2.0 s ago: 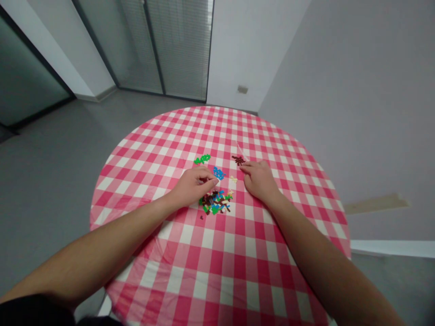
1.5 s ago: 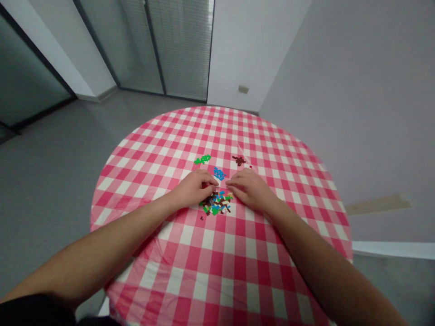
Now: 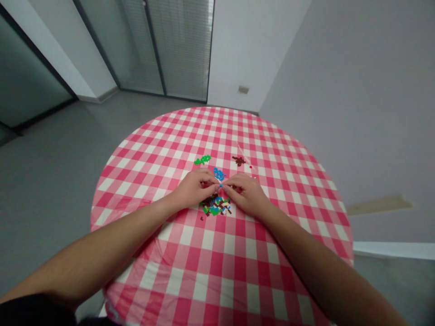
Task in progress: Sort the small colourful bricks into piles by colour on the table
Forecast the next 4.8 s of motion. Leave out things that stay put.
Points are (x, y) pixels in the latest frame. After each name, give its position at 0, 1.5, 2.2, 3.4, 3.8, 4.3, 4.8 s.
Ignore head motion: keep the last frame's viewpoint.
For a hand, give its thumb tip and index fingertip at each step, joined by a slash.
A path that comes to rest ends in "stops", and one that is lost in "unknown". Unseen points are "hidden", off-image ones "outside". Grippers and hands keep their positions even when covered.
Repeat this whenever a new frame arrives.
small blue brick: (221, 186) (220, 185) (212, 175) (212, 177) hidden hidden hidden
left hand: (220, 186)/(221, 190) (220, 188)/(219, 186) (210, 177)/(214, 177) (205, 178)/(212, 179) (206, 181)/(216, 182) (207, 180)/(215, 182) (219, 186)/(221, 188)
right hand: (223, 187)/(220, 189) (224, 186)/(219, 184) (227, 184)/(222, 183) (236, 190)/(228, 191) (236, 193)/(228, 194) (232, 193)/(227, 197) (230, 188)/(225, 187)

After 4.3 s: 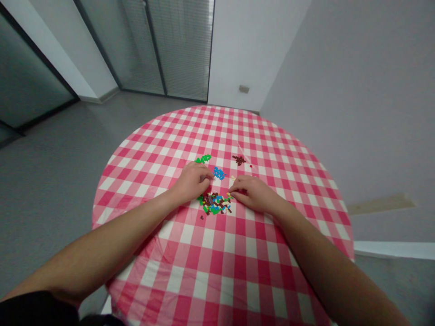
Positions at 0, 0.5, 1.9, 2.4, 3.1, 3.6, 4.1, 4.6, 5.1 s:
small pale yellow brick: (229, 190) (227, 184) (222, 187) (221, 188) (222, 187) (236, 177) (249, 173) (239, 179) (236, 180)
left hand: (207, 179)/(215, 181) (219, 185)/(221, 187) (220, 187)/(220, 189) (219, 188)/(219, 190) (222, 185)/(218, 192) (221, 184)/(218, 194) stops
right hand: (232, 192)/(227, 196) (230, 187)/(225, 186) (223, 188)/(220, 189) (222, 188)/(219, 189) (223, 187)/(219, 188) (239, 177)/(236, 179) (251, 174)/(248, 176) (243, 179)/(238, 180) (240, 180)/(236, 180)

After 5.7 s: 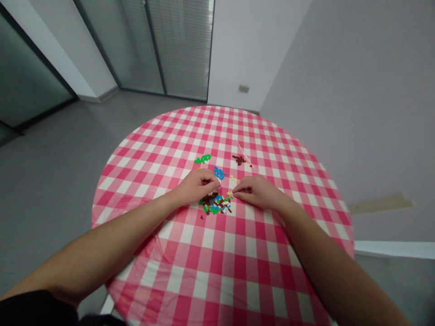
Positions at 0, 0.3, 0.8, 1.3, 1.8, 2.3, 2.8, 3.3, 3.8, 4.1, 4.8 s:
small yellow-green brick: (230, 195) (230, 194) (223, 189) (224, 187) (223, 186) (224, 186) (223, 186) (223, 187) (223, 188) (228, 187) (241, 183)
right hand: (236, 194)/(231, 197) (234, 194)/(229, 198) (225, 189)/(222, 191) (226, 187)/(222, 189) (227, 186)/(222, 190) (226, 187)/(223, 192) (224, 188)/(222, 194) (223, 189)/(222, 194) (223, 189)/(222, 188) (228, 188)/(226, 188) (242, 182)/(244, 185)

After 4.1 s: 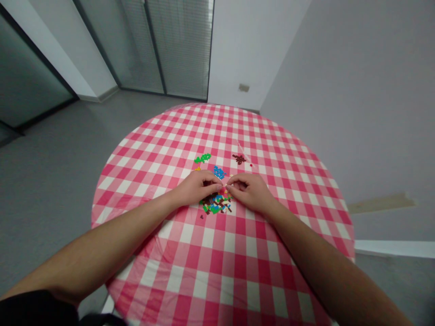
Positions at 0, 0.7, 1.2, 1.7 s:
small yellow-green brick: (228, 187) (241, 183) (237, 181) hidden
right hand: (228, 187)/(226, 187) (242, 182)/(244, 185) (239, 181)/(239, 184) (227, 194)/(221, 195)

